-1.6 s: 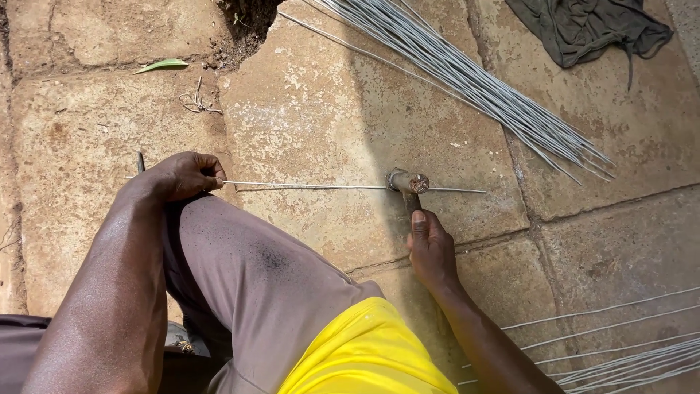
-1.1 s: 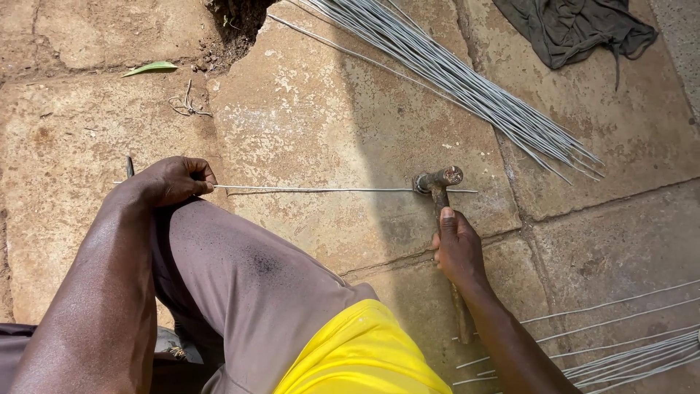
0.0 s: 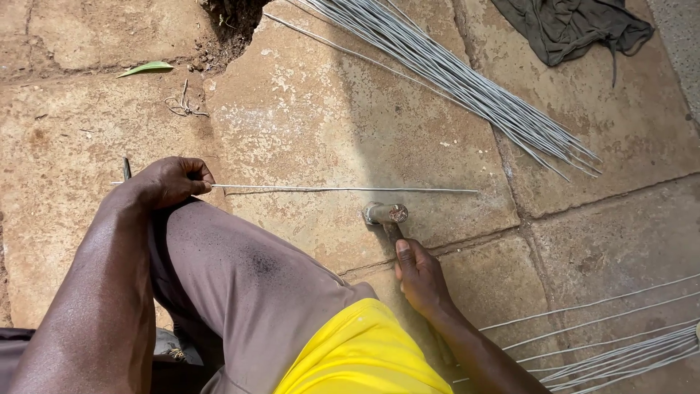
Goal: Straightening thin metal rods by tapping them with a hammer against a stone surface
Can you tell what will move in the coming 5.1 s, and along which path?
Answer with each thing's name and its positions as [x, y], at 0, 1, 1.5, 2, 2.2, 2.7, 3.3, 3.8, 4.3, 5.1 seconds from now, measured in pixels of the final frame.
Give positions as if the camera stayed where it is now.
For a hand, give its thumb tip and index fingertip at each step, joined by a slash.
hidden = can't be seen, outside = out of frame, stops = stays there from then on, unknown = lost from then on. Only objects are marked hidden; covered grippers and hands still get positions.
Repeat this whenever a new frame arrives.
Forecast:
metal hammer: [394, 234] [424, 245] [424, 245] [424, 245] [424, 245] [417, 242] [405, 200] [378, 202] [348, 201] [299, 202]
thin metal rod: [297, 188] [312, 166] [359, 92] [184, 151] [166, 167] [178, 181] [187, 183] [186, 190] [187, 187] [200, 185]
left hand: [207, 191]/[208, 194] [216, 184]/[217, 190] [318, 169]/[320, 176] [249, 156]/[242, 164] [212, 163]/[211, 174] [212, 181]/[212, 189] [222, 184]/[225, 194] [221, 185]/[223, 196] [222, 186]/[218, 193] [222, 187]/[217, 192]
right hand: [402, 245]/[391, 253] [416, 203]/[404, 217] [348, 114]/[332, 118] [374, 138]/[370, 126] [418, 210]/[426, 217] [414, 251]/[417, 248] [424, 211]/[414, 212] [401, 209]/[398, 202] [376, 208]/[376, 195] [337, 207]/[337, 190]

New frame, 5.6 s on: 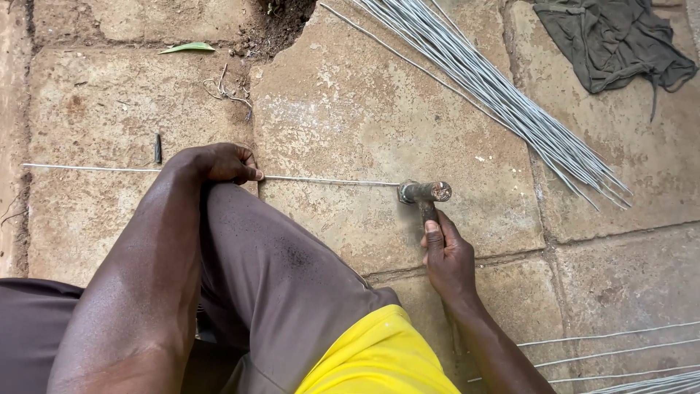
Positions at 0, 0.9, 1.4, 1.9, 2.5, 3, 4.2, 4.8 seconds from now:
metal hammer: [429, 213] [414, 204] [399, 201] [387, 200] [355, 198] [330, 190] [428, 214] [398, 208]
thin metal rod: [217, 174] [203, 176] [201, 174] [205, 169] [221, 171] [227, 173] [225, 176] [216, 173]
right hand: [433, 226]/[430, 212] [414, 212]/[415, 198] [406, 213]/[404, 195] [393, 210]/[394, 193] [361, 208]/[363, 191] [339, 200]/[339, 179] [434, 226]/[434, 211] [405, 217]/[402, 200]

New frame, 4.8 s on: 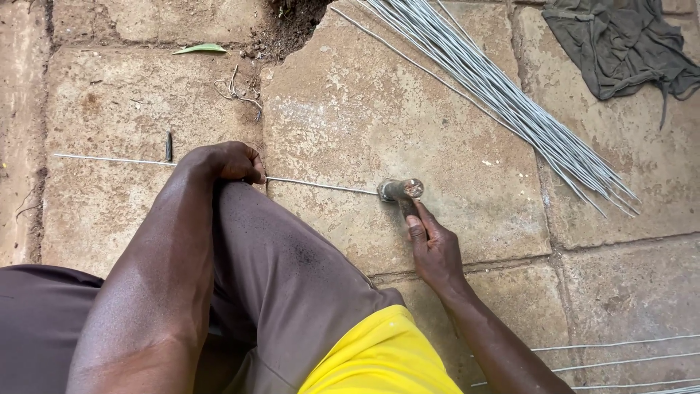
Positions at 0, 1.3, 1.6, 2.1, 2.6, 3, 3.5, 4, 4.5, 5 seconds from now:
metal hammer: [408, 209] [335, 190] [318, 188] [320, 201] [370, 191] [362, 186] [362, 193] [363, 198] [348, 186] [330, 188]
thin metal rod: [230, 172] [246, 171] [252, 173] [249, 179] [280, 178] [294, 177] [309, 179] [319, 184] [328, 185] [332, 185]
left hand: [261, 182]/[258, 179] [262, 180]/[260, 176] [262, 181]/[262, 177] [220, 176]/[219, 177] [233, 171]/[236, 178] [244, 170]/[248, 174] [261, 171]/[259, 173] [232, 168]/[227, 174] [233, 172]/[234, 176] [237, 173]/[235, 176]
right hand: [414, 218]/[411, 201] [340, 200]/[339, 182] [324, 199]/[323, 178] [324, 210]/[323, 189] [375, 199]/[373, 186] [365, 194]/[365, 176] [366, 203]/[366, 186] [367, 208]/[370, 190] [353, 195]/[354, 180] [334, 197]/[335, 179]

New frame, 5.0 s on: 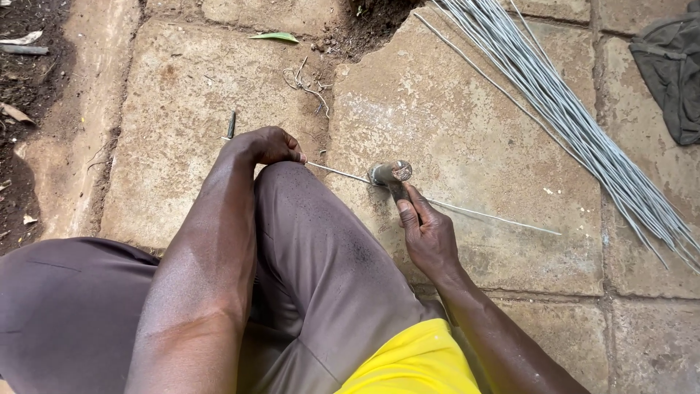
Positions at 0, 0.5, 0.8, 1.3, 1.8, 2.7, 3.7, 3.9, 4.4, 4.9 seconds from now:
metal hammer: [399, 194] [383, 199] [427, 249] [443, 219] [448, 205] [472, 232] [447, 202] [444, 197] [473, 224] [452, 208]
thin metal rod: [389, 188] [395, 193] [390, 177] [384, 185] [374, 181] [373, 178] [381, 179] [376, 180] [366, 179] [366, 180]
left hand: [301, 161]/[298, 163] [303, 160]/[302, 163] [303, 161]/[304, 161] [299, 164]/[296, 166] [298, 163]/[293, 163] [296, 161]/[292, 164] [299, 159]/[294, 162] [298, 160]/[292, 164] [287, 156]/[283, 163] [285, 158]/[282, 165]
right hand: [403, 204]/[404, 185] [386, 209]/[387, 189] [429, 263]/[430, 242] [447, 233]/[449, 213] [450, 218]/[452, 200] [477, 245]/[476, 228] [451, 216]/[453, 198] [449, 209]/[451, 191] [475, 236]/[478, 218] [455, 222]/[459, 203]

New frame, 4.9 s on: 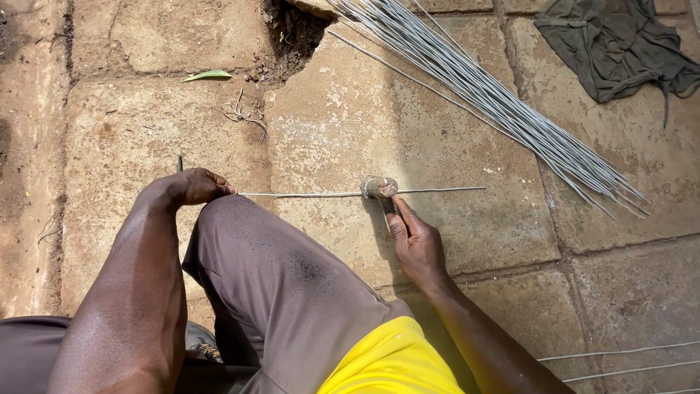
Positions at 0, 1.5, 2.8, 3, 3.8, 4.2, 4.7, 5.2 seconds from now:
metal hammer: [388, 207] [424, 205] [489, 232] [526, 233] [471, 237] [429, 249] [491, 269] [491, 269]
thin metal rod: [317, 195] [315, 193] [307, 200] [306, 201] [308, 201] [390, 133] [525, 126] [575, 136]
left hand: [230, 192]/[229, 199] [233, 187]/[232, 196] [231, 193]/[229, 197] [228, 192]/[227, 199] [224, 192]/[226, 198] [264, 161]/[268, 170] [397, 197]/[413, 196] [416, 219]/[428, 224]
right hand: [393, 220]/[395, 200] [422, 216]/[423, 199] [479, 245]/[479, 224] [517, 247]/[521, 228] [461, 257]/[469, 232] [412, 268]/[429, 245] [492, 146]/[468, 141] [568, 140]/[559, 133]

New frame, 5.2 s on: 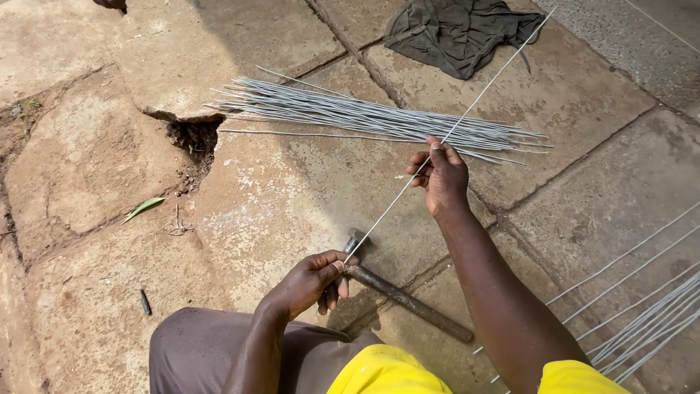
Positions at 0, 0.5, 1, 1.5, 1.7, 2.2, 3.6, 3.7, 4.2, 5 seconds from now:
metal hammer: [381, 286] [381, 286] [381, 286] [381, 286] [381, 286] [381, 286] [366, 283] [363, 278] [369, 235] [332, 242]
thin metal rod: [446, 138] [562, 242] [671, 260] stops
thin metal rod: hidden hidden hidden [412, 141] [407, 140] [399, 137] [186, 295] [187, 295] [193, 292] [180, 295]
left hand: [337, 264]/[353, 263] [331, 260]/[342, 258] [346, 269]/[356, 270] [344, 267]/[351, 268] [344, 268]/[351, 268] [351, 267]/[356, 268] [216, 283]/[217, 291] stops
right hand: [438, 145]/[431, 141] [578, 227]/[573, 223] [498, 188]/[499, 176] [477, 174]/[476, 171] [474, 183]/[475, 176] [466, 169]/[463, 175] [385, 300]/[390, 280] [380, 296]/[388, 278] [397, 239]/[390, 250] [363, 244]/[362, 266]

